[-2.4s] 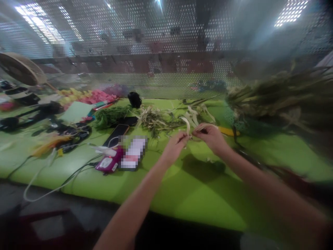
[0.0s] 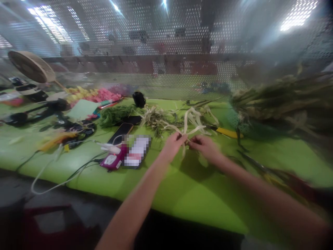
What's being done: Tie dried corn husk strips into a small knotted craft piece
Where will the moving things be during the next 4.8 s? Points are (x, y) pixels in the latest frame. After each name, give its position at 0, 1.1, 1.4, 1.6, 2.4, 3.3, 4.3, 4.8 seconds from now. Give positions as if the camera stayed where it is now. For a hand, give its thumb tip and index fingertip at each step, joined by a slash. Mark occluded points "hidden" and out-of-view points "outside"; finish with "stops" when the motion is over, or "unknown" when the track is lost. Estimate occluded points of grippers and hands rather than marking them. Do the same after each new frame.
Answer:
pale dried corn husk strip bundle: (186, 137) (190, 140) (188, 139) (188, 139) (191, 139) (196, 141) (196, 136) (189, 137)
left hand: (188, 135)/(188, 138) (195, 142)/(194, 145) (190, 138)/(190, 140) (189, 136)/(187, 139) (190, 136)/(191, 140) (199, 149)/(199, 152) (199, 147)/(196, 149) (192, 137)/(190, 137)
right hand: (187, 143)/(190, 146) (194, 135)/(196, 137) (192, 135)/(194, 140) (191, 139)/(195, 143) (194, 135)/(197, 137) (195, 136)/(197, 136) (193, 138)/(196, 137) (192, 136)/(196, 136)

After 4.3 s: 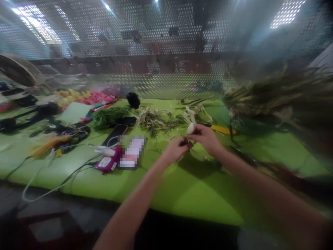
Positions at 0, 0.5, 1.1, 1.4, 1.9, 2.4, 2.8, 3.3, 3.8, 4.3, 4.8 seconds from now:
pale dried corn husk strip bundle: (189, 135) (183, 136) (181, 136) (182, 137) (182, 136) (181, 137) (181, 137) (187, 136) (184, 135) (185, 136) (181, 136)
left hand: (193, 145)/(190, 147) (185, 135)/(184, 135) (183, 135)/(182, 135) (184, 134)/(182, 135) (182, 133)/(182, 134) (180, 131)/(180, 135) (185, 136)/(186, 135) (187, 137)/(189, 139) (185, 137)/(186, 133) (187, 137)/(188, 137) (182, 138)/(182, 140)
right hand: (186, 136)/(190, 135) (186, 135)/(190, 135) (187, 134)/(190, 130) (184, 138)/(187, 139) (186, 138)/(187, 136) (184, 140)/(181, 139) (183, 141)/(181, 141) (189, 133)/(193, 134) (187, 132)/(193, 135) (187, 132)/(193, 135) (187, 139)/(187, 142)

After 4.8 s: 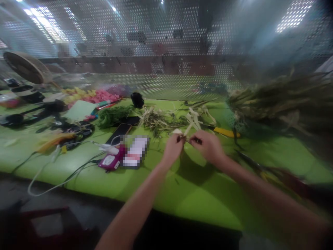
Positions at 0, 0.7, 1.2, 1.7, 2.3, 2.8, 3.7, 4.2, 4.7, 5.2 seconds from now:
left hand: (185, 139)/(185, 141) (188, 136)/(190, 139) (186, 140)/(188, 142) (190, 147)/(190, 151) (194, 144)/(194, 148) (191, 143)/(194, 145) (186, 140)/(188, 136) (187, 140)/(190, 137) (191, 141)/(192, 138) (192, 141)/(193, 139)
right hand: (190, 140)/(191, 143) (191, 135)/(194, 133) (189, 140)/(186, 139) (188, 139)/(196, 133) (191, 138)/(196, 131) (188, 141)/(189, 138) stops

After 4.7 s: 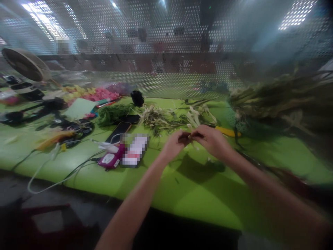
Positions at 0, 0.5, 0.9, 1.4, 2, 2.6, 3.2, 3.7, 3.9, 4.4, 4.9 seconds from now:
pale dried corn husk strip bundle: (190, 138) (190, 137) (191, 135) (190, 135) (191, 133) (193, 129) (189, 135) (188, 132) (189, 134) (196, 134) (186, 131)
left hand: (192, 140)/(193, 137) (192, 140)/(193, 138) (191, 136)/(189, 136) (191, 135)/(184, 137) (189, 137)/(187, 136) (188, 137)/(185, 137) (193, 139)/(195, 140) (191, 134)/(191, 138) (192, 137)/(192, 142) (199, 148)/(198, 151) (189, 131)/(188, 136)
right hand: (194, 137)/(192, 137) (193, 136)/(191, 136) (195, 132)/(199, 125) (187, 137)/(189, 131) (191, 134)/(193, 134) (192, 133)/(195, 132) (191, 142)/(187, 135) (196, 131)/(196, 128) (197, 131)/(195, 128) (194, 132)/(197, 134) (191, 135)/(191, 133)

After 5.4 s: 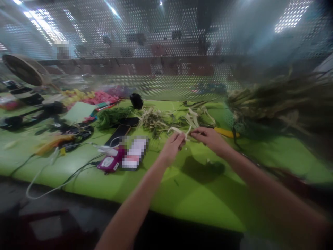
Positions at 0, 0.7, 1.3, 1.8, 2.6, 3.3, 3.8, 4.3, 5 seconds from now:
pale dried corn husk strip bundle: (185, 135) (190, 137) (191, 138) (184, 131) (184, 133) (183, 134) (184, 134) (187, 133) (188, 134)
left hand: (186, 133)/(184, 140) (192, 138)/(192, 144) (200, 151)/(199, 154) (184, 133)/(188, 133) (186, 133)/(186, 130) (185, 134)/(186, 134) (184, 133)/(185, 132) (186, 132)/(188, 133) (183, 131)/(184, 137)
right hand: (190, 135)/(191, 137) (193, 133)/(195, 130) (191, 137)/(194, 139) (191, 133)/(195, 139) (188, 139)/(191, 140) (189, 141)/(191, 144) (188, 136)/(185, 139) (188, 135)/(188, 134) (189, 133)/(192, 137)

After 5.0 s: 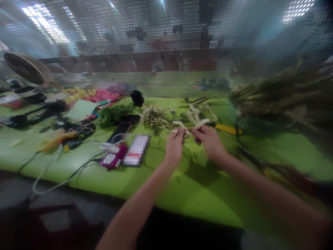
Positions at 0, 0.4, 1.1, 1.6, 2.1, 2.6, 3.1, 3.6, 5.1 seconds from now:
left hand: (184, 127)/(185, 134) (188, 130)/(186, 133) (189, 132)/(190, 133) (190, 131)/(186, 136) (192, 135)/(190, 138) (191, 134)/(191, 137) (192, 135)/(193, 136) (194, 137)/(196, 135) (197, 136)/(194, 142)
right hand: (190, 129)/(193, 134) (191, 130)/(194, 137) (192, 132)/(194, 133) (194, 130)/(197, 130) (191, 134)/(194, 134) (191, 133)/(193, 132) (195, 130)/(198, 130) (191, 134)/(194, 134) (193, 130)/(197, 132)

